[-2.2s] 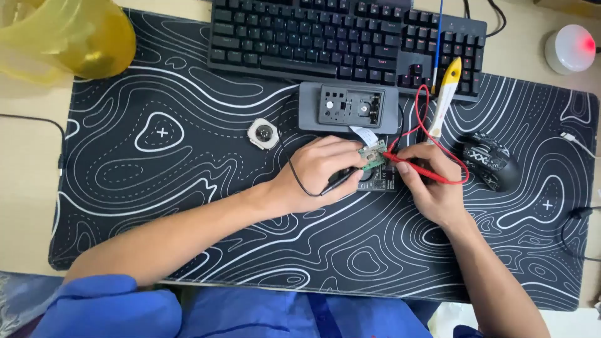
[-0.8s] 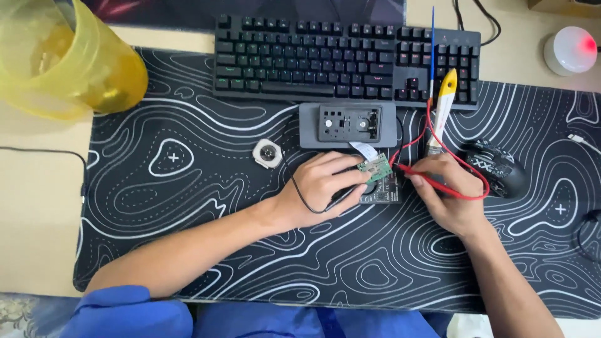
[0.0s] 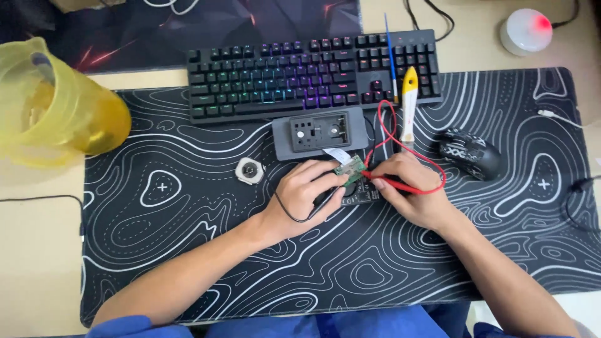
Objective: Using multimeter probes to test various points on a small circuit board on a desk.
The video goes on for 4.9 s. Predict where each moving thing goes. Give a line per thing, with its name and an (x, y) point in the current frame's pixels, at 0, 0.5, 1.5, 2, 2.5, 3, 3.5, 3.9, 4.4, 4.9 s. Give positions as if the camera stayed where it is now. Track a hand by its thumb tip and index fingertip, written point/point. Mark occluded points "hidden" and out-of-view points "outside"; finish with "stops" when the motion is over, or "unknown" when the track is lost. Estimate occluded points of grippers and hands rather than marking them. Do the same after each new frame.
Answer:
red multimeter probe: (394, 184) (393, 181) (394, 177) (456, 151) (450, 152) stops
black patterned computer mouse: (470, 155) (470, 155) (470, 155) (461, 145) (458, 147) stops
right hand: (376, 179)/(371, 174) (376, 178)/(373, 172) (378, 176)/(373, 168) (436, 147)/(432, 137) (427, 150)/(428, 143) (426, 153)/(426, 145) (429, 150)/(428, 146) (428, 150)/(427, 145) (427, 149)/(428, 144) (425, 145)/(427, 141)

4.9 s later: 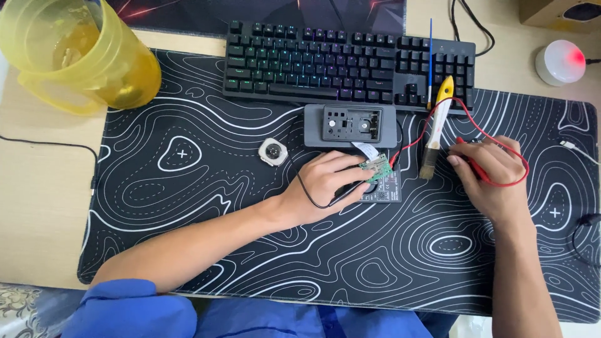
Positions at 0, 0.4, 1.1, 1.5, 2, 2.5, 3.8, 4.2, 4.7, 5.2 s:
red multimeter probe: (474, 163) (474, 164) (477, 158) (476, 158) (475, 158) (472, 163) (419, 183) stops
right hand: (450, 156)/(453, 153) (450, 157)/(453, 153) (455, 148)/(456, 147) (454, 149)/(456, 147) (453, 150)/(456, 148) (449, 156)/(452, 151) (401, 180)/(398, 169) stops

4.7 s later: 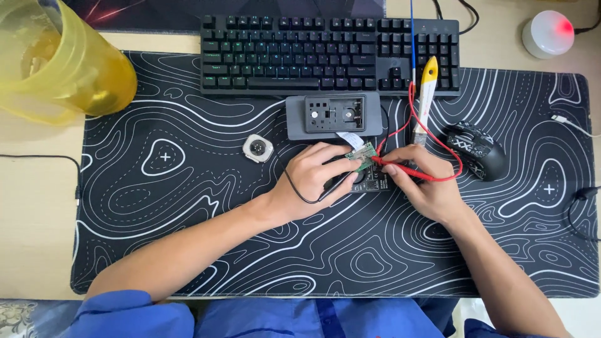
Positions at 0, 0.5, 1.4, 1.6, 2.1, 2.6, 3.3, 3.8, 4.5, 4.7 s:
red multimeter probe: (407, 170) (404, 170) (405, 169) (407, 173) (459, 145) (462, 148) (464, 145) stops
black patterned computer mouse: (476, 152) (476, 152) (476, 152) (476, 152) (465, 147) (467, 148) (469, 146) stops
right hand: (389, 166)/(385, 157) (388, 167)/(385, 158) (389, 168)/(384, 156) (390, 170)/(386, 159) (439, 144)/(437, 137) (445, 147)/(443, 143) (443, 141)/(443, 138) (443, 140)/(444, 138) stops

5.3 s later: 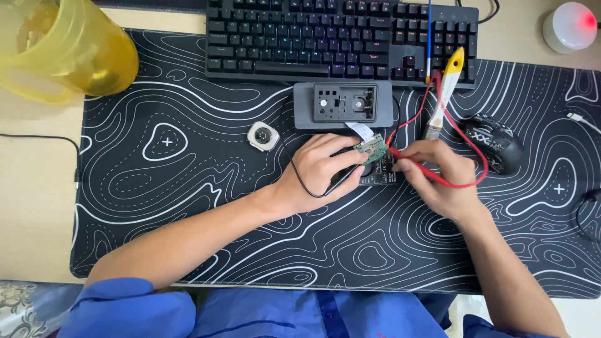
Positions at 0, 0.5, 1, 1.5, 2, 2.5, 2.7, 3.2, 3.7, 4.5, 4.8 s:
red multimeter probe: (420, 168) (412, 164) (404, 162) (409, 163) (490, 135) (484, 130) (483, 131) (483, 132) (483, 131) (486, 123) (486, 123)
right hand: (401, 163)/(403, 150) (388, 160)/(388, 150) (387, 160)/(385, 149) (391, 159)/(388, 147) (471, 128)/(469, 120) (460, 146)/(467, 125) (458, 146)/(464, 129) (457, 146)/(464, 130) (457, 147)/(465, 129) (462, 136)/(469, 121) (460, 140)/(467, 123)

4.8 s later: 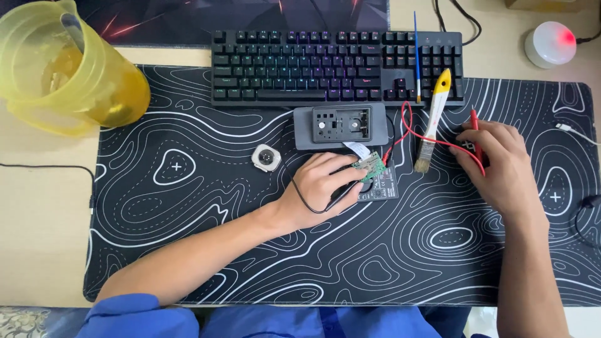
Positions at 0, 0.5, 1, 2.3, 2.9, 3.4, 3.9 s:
red multimeter probe: (477, 137) (474, 139) (475, 139) (444, 168) (410, 171) stops
right hand: (454, 153)/(459, 137) (452, 158)/(458, 139) (453, 158)/(458, 138) (427, 171)/(418, 164) (395, 173)/(394, 163) stops

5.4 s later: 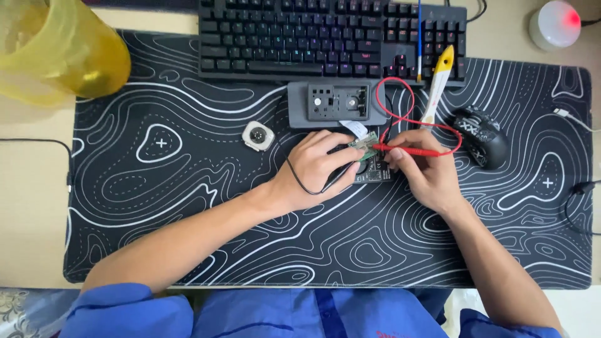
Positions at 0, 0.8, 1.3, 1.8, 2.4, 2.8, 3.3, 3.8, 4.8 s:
red multimeter probe: (407, 150) (411, 148) (408, 150) (408, 149) (408, 148) (409, 148) (407, 150) (466, 128) (463, 132)
right hand: (394, 151)/(391, 143) (399, 148)/(393, 142) (396, 150)/(391, 144) (397, 149)/(391, 143) (396, 149)/(390, 142) (395, 149)/(389, 143) (394, 151)/(390, 143) (453, 125)/(454, 108) (455, 136)/(454, 115)

